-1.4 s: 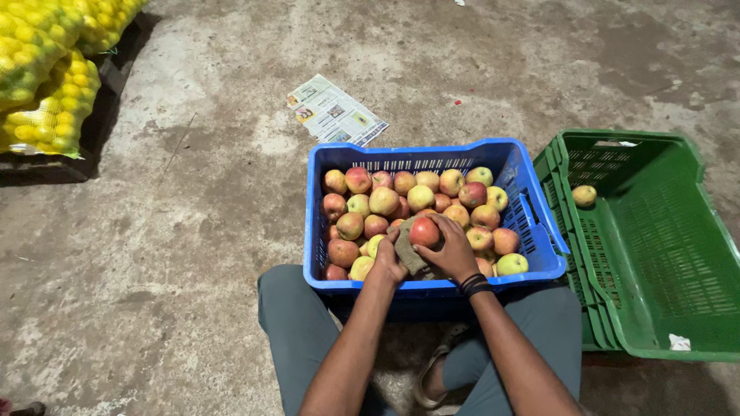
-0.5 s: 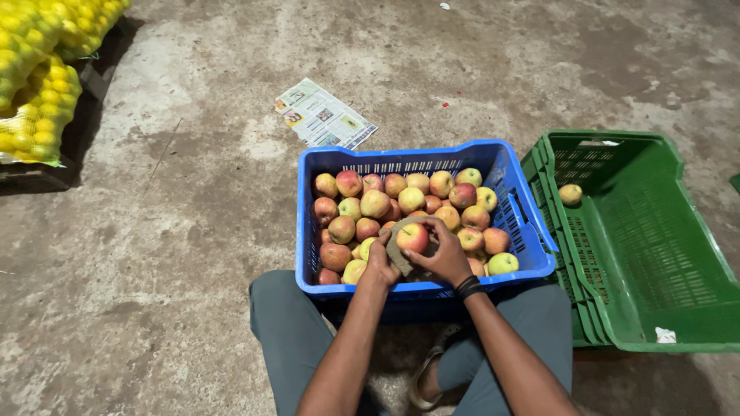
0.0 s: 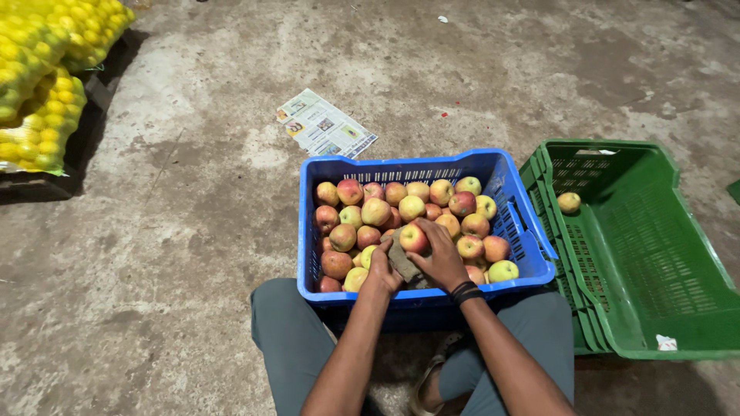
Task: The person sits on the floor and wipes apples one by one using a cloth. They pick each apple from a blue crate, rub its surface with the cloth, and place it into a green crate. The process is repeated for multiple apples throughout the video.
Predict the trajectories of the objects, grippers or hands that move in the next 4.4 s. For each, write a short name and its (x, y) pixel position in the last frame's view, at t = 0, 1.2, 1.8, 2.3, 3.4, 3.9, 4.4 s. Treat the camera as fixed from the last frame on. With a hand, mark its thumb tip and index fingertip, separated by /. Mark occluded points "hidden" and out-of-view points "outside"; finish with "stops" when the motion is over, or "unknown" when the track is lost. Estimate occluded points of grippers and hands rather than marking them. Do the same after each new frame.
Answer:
brown wiping cloth: (402, 258) (403, 255) (403, 253) (407, 233) (414, 229) (414, 231) (403, 238)
left hand: (390, 238)/(409, 234) (394, 232)/(411, 233) (396, 233)/(412, 231) (391, 222)/(409, 224) stops

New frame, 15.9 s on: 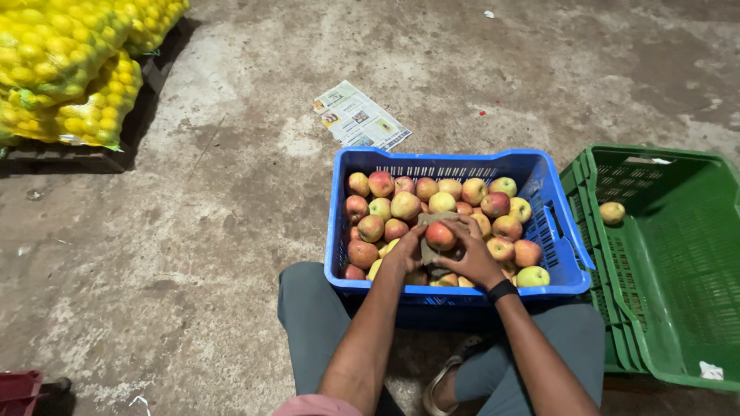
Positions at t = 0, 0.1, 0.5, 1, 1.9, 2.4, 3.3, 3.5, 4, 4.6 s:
red-orange apple: (441, 236) (443, 235) (442, 238) (442, 241) (443, 239) (460, 230) (456, 227) (449, 231) (448, 232) (442, 236)
right hand: (437, 261)/(442, 223) (443, 246)/(445, 221) (440, 258)/(443, 226) (438, 259)/(444, 226) (437, 254)/(449, 215) (447, 244)/(467, 215) (446, 241)/(467, 208) (447, 251)/(451, 215) (445, 251)/(450, 220) (435, 251)/(445, 221)

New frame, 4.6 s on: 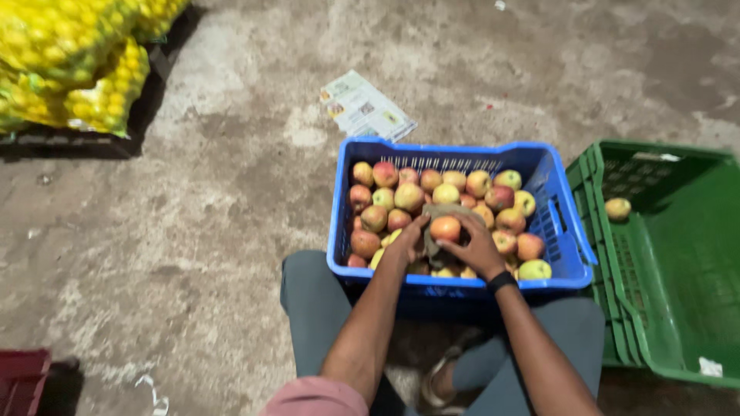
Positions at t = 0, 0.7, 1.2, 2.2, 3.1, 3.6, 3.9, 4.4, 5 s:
red-orange apple: (445, 229) (442, 224) (446, 222) (445, 224) (447, 215) (453, 215) (442, 218) (441, 225) (445, 227)
right hand: (438, 244)/(448, 213) (437, 237)/(446, 208) (438, 240)/(449, 203) (436, 238)/(446, 208) (442, 234)/(451, 201) (443, 229)/(461, 202) (437, 237)/(448, 203) (434, 241)/(445, 208) (434, 239)/(440, 211)

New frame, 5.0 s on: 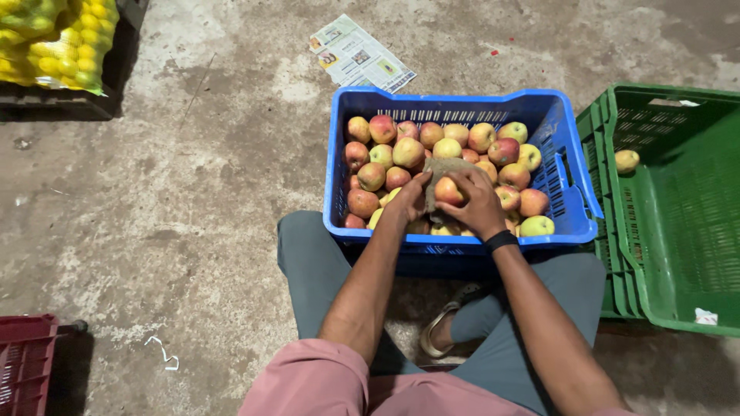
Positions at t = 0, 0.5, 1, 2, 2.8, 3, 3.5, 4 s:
brown wiping cloth: (438, 180) (446, 188) (456, 189) (440, 194) (430, 202) stops
red-orange apple: (450, 191) (473, 180) (682, 209) hidden hidden hidden hidden hidden
yellow-red apple: (506, 198) (506, 198) (506, 198) (504, 197) (448, 185) (448, 184) (445, 189) (449, 191)
left hand: (430, 169)/(441, 171) (434, 172)/(448, 175) (449, 182)/(452, 178) (418, 181)/(435, 178) (412, 179)/(435, 179) (414, 180)/(433, 180) (419, 182)/(440, 183) (419, 183)/(440, 183)
right hand: (438, 203)/(445, 174) (458, 189)/(478, 160) (650, 208)/(704, 199) (507, 198)/(514, 176) (442, 200)/(451, 173) (439, 204)/(452, 169) (433, 205)/(448, 179) (434, 212)/(446, 179)

